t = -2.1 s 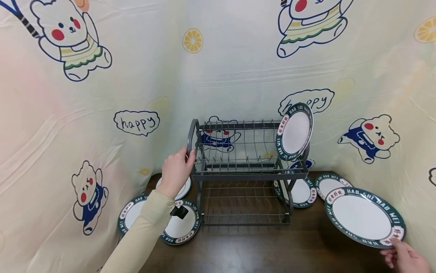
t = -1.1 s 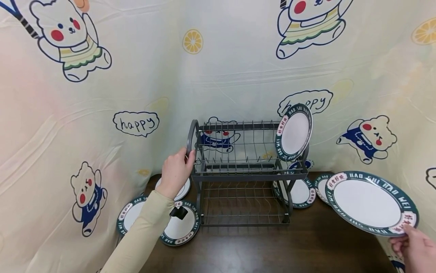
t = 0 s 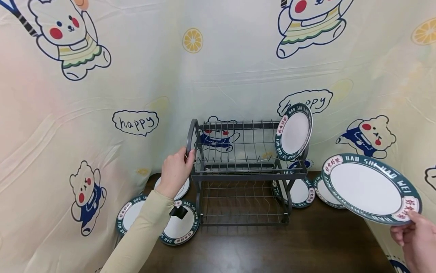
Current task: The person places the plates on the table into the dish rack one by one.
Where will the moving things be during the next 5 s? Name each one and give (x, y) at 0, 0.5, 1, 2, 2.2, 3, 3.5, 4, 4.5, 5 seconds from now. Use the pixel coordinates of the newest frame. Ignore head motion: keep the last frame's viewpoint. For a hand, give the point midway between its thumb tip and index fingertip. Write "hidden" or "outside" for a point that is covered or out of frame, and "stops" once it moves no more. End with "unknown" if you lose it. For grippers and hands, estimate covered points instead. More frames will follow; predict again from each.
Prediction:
white plate with green lettered rim: (371, 189) (373, 177) (376, 166) (376, 142) (373, 137) (353, 117) (334, 110) (322, 101) (313, 95) (305, 99)

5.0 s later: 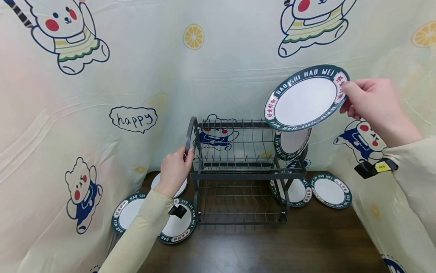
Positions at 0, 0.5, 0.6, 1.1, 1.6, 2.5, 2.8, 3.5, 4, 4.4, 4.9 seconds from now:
white plate with green lettered rim: (307, 99) (299, 107) (299, 108) (299, 115) (293, 123) (284, 128) stops
right hand: (333, 89) (323, 94) (322, 95) (317, 97) (307, 101) (290, 105) (287, 106) (285, 104) (288, 105) (289, 105) (291, 102)

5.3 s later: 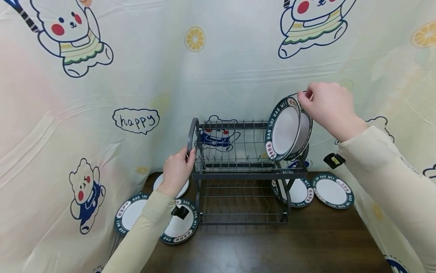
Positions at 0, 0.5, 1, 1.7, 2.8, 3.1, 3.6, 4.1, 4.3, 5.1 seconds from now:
right hand: (298, 97) (313, 104) (324, 120) (328, 145) (327, 169) (325, 171) (323, 177) (321, 184) (319, 186) (314, 196)

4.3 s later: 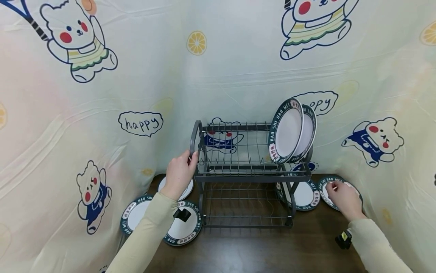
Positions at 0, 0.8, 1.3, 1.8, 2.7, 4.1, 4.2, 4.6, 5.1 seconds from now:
right hand: (325, 189) (319, 199) (316, 204) (312, 209) (307, 213) (306, 210) (306, 209) (308, 208) (312, 207)

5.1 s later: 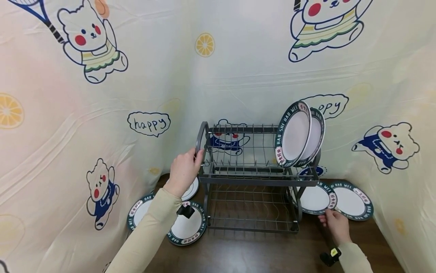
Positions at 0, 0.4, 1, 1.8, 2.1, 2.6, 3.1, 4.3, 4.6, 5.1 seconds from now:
white plate with green lettered rim: (313, 197) (317, 196) (327, 194) (342, 190) (348, 186) (353, 178) (359, 169) (379, 140) (383, 132) (382, 122)
right hand: (319, 213) (324, 213) (335, 213) (353, 212) (358, 210) (367, 201) (376, 191) (405, 160) (413, 154) (415, 142)

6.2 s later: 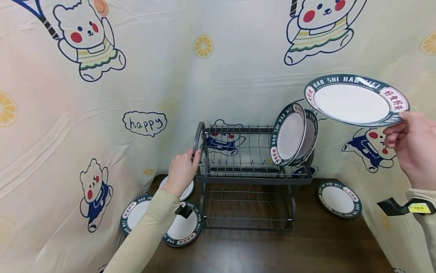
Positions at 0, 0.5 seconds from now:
white plate with green lettered rim: (356, 101) (340, 91)
right hand: (391, 111) (375, 101)

